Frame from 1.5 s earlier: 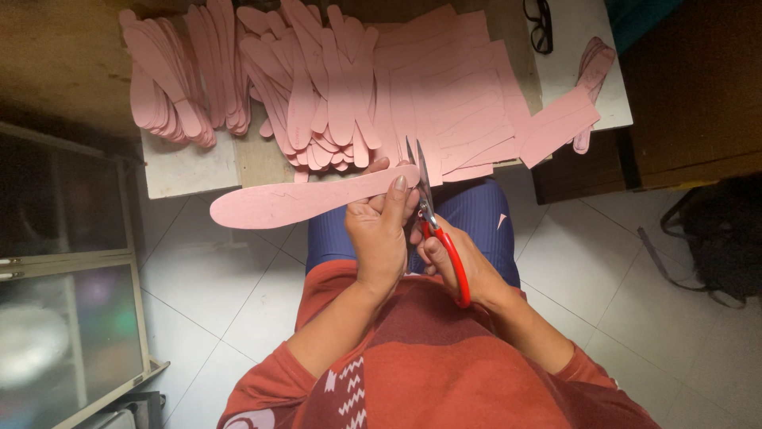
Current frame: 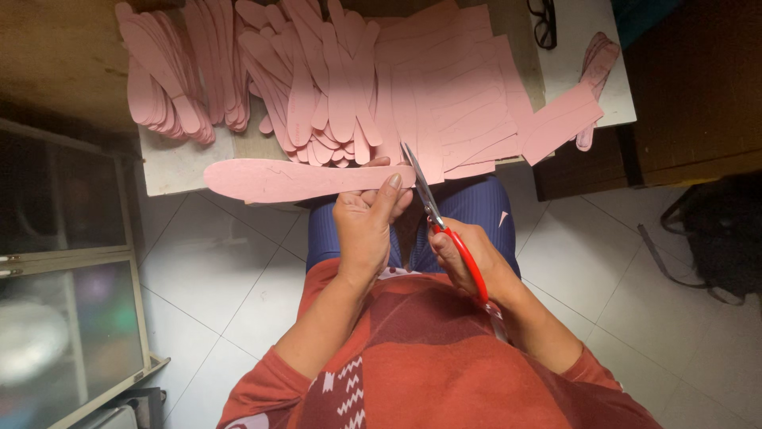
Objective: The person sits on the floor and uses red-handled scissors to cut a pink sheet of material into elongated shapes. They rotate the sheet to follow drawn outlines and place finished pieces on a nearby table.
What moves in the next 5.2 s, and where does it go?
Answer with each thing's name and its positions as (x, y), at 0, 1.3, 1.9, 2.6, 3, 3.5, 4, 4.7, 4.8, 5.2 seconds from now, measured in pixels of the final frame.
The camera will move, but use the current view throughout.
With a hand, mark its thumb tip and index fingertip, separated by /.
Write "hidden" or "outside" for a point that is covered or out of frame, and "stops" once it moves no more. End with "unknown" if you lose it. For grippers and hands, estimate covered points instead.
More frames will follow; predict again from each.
red-handled scissors: (439, 224) (448, 226) (430, 243) (478, 206) (482, 210) (475, 223) (451, 250) (457, 248) (457, 248) (454, 253)
rounded pink cutout: (307, 180) (294, 92) stops
pink strip with drawn outline: hidden hidden (379, 122) (444, 106) (414, 152) (421, 153) (394, 142) (394, 141) (394, 142) (391, 157)
left hand: (394, 179)/(387, 160) (390, 173)/(365, 185) (380, 161)/(359, 159) (425, 189)/(422, 184) (412, 192)/(412, 177) (428, 204)/(424, 170) (410, 201)/(404, 165) (413, 199)/(410, 170) (414, 199)/(409, 170) (402, 196)/(390, 159)
right hand: (437, 235)/(444, 254) (436, 228)/(447, 257) (419, 247)/(436, 273) (461, 205)/(445, 216) (455, 225)/(458, 231) (452, 241)/(452, 245) (443, 262)/(436, 254) (447, 257)/(448, 262) (446, 256)/(449, 265) (446, 263)/(451, 267)

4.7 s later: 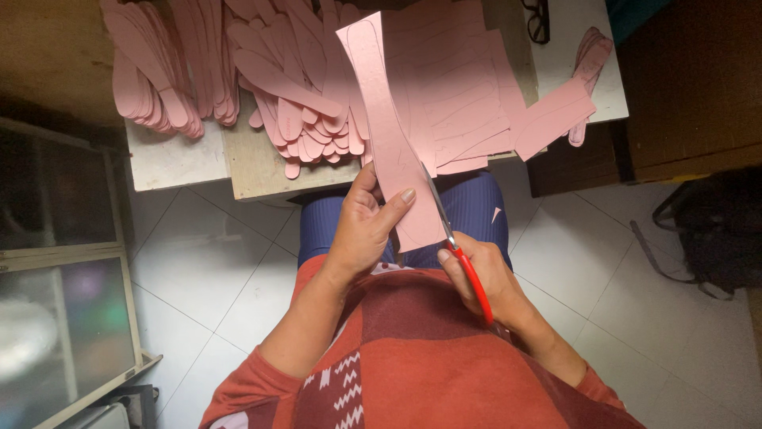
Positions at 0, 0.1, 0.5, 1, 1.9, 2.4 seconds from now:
pink strip with drawn outline: (389, 136) (389, 137) (387, 152) (411, 163) (424, 194) (427, 197)
left hand: (410, 194)/(406, 165) (410, 194)/(405, 165) (398, 191)/(386, 154) (417, 206)/(409, 169) stops
right hand: (443, 251)/(444, 257) (443, 250)/(446, 259) (443, 257)/(448, 261) (444, 250)/(435, 237) (449, 252)/(432, 233) (447, 252)/(433, 243)

